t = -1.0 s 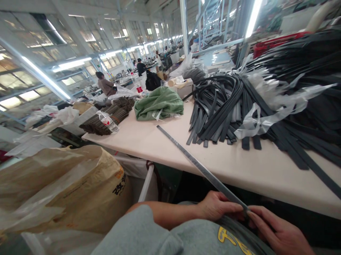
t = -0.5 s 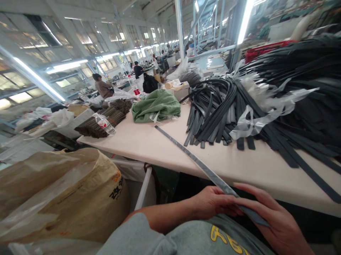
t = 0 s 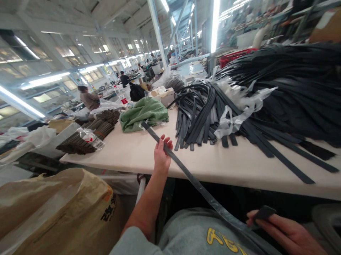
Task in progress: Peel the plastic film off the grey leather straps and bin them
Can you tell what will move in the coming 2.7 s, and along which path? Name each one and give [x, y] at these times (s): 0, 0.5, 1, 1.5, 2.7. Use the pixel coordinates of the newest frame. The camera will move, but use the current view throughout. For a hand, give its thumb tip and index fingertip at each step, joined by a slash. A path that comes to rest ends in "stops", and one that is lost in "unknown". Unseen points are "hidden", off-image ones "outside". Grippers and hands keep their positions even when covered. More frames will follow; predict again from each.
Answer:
grey leather strap in clear film: [209, 197] [266, 222] outside hidden hidden
left hand: [161, 138]/[163, 136] [264, 198]/[271, 200] outside [255, 234]/[250, 226] [232, 156]/[230, 156]
right hand: [256, 216]/[247, 217] [306, 189]/[280, 184] outside unknown

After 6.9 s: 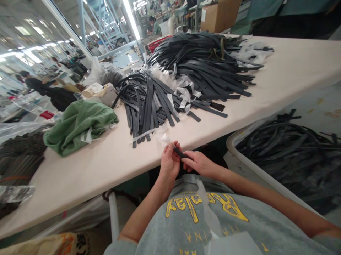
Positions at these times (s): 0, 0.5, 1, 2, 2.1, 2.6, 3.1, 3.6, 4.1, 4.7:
grey leather strap: [184, 157] [182, 154] [178, 154] [174, 166] [174, 167] [175, 166] [173, 165] [170, 169] [166, 170] [167, 170]
clear plastic film sleeve: [163, 136] [157, 138] [156, 143] [139, 155] [139, 157] [141, 154] [139, 166] [139, 165] [142, 164] [145, 166]
left hand: [170, 142]/[170, 144] [161, 141]/[163, 141] [162, 149]/[163, 150] [165, 167]/[167, 165] [160, 166]/[164, 166] [170, 167]/[172, 167] [170, 167]/[172, 166] [152, 167]/[156, 169] [156, 168]/[159, 169] [156, 167]/[158, 168]
right hand: [184, 160]/[184, 164] [186, 157]/[189, 164] [185, 157]/[182, 157] [180, 166]/[173, 158] [183, 167]/[177, 159] [185, 169]/[178, 159] [193, 168]/[187, 160] [197, 177]/[199, 179] [183, 176]/[186, 179] [184, 176]/[186, 179]

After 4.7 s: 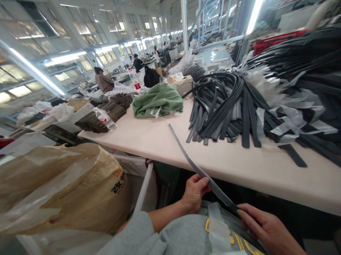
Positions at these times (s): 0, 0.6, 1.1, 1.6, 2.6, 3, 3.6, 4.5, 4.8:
grey leather strap: [216, 188] [214, 188] [218, 184] [232, 176] [270, 234] outside hidden hidden hidden
clear plastic film sleeve: [195, 167] [197, 167] [206, 170] [218, 162] [262, 241] outside hidden hidden hidden
clear plastic film sleeve: [218, 230] [218, 230] [218, 230] [218, 230] [218, 230] [218, 230] [218, 230] [258, 194] [270, 184]
left hand: [208, 177]/[207, 178] [216, 184]/[214, 185] [226, 191]/[224, 191] [236, 175]/[228, 177] [274, 187]/[275, 189] [338, 237]/[328, 235] outside unknown
right hand: [237, 212]/[234, 216] [241, 219]/[244, 231] [251, 227]/[257, 241] [305, 251]/[292, 218] [335, 191]/[292, 178] outside/[336, 205] unknown

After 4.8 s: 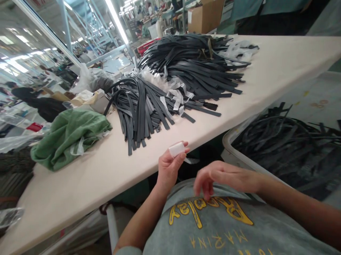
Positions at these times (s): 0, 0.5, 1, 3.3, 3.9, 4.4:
grey leather strap: hidden hidden hidden [226, 173] [179, 154] [178, 160]
clear plastic film sleeve: [178, 150] [186, 166] [185, 158] [159, 138] [137, 149] [144, 150]
left hand: [184, 153]/[188, 150] [174, 184]/[185, 185] [190, 172]/[190, 169] [172, 134]/[173, 136] [144, 149]/[146, 149] [153, 152]/[155, 152]
right hand: [208, 168]/[198, 188] [174, 152]/[173, 155] [170, 139]/[169, 143] [261, 195]/[258, 192] [183, 156]/[177, 155] [181, 163]/[177, 161]

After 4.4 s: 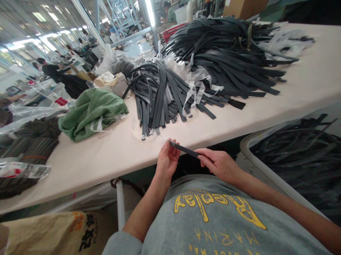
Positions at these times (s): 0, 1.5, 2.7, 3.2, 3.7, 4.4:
grey leather strap: [193, 153] [174, 161] hidden hidden [166, 171] [239, 156]
clear plastic film sleeve: [157, 138] [151, 155] hidden hidden [180, 179] [235, 165]
left hand: [168, 141]/[170, 142] [185, 163]/[187, 161] unknown
right hand: [197, 157]/[191, 154] [196, 165]/[190, 155] unknown

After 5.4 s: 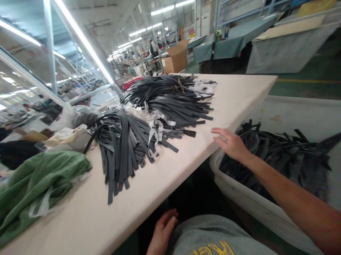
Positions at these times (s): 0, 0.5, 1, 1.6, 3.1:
clear plastic film sleeve: [153, 138] [151, 143] [136, 170] [153, 177] [118, 154]
left hand: [174, 216]/[176, 210] [164, 221]/[170, 217] [125, 212]/[130, 200] [157, 192]/[156, 187] [85, 189]/[85, 195]
right hand: [215, 138]/[210, 133] [155, 152]/[154, 157] [123, 157]/[129, 160] [119, 135]/[127, 140] [149, 188]/[150, 193]

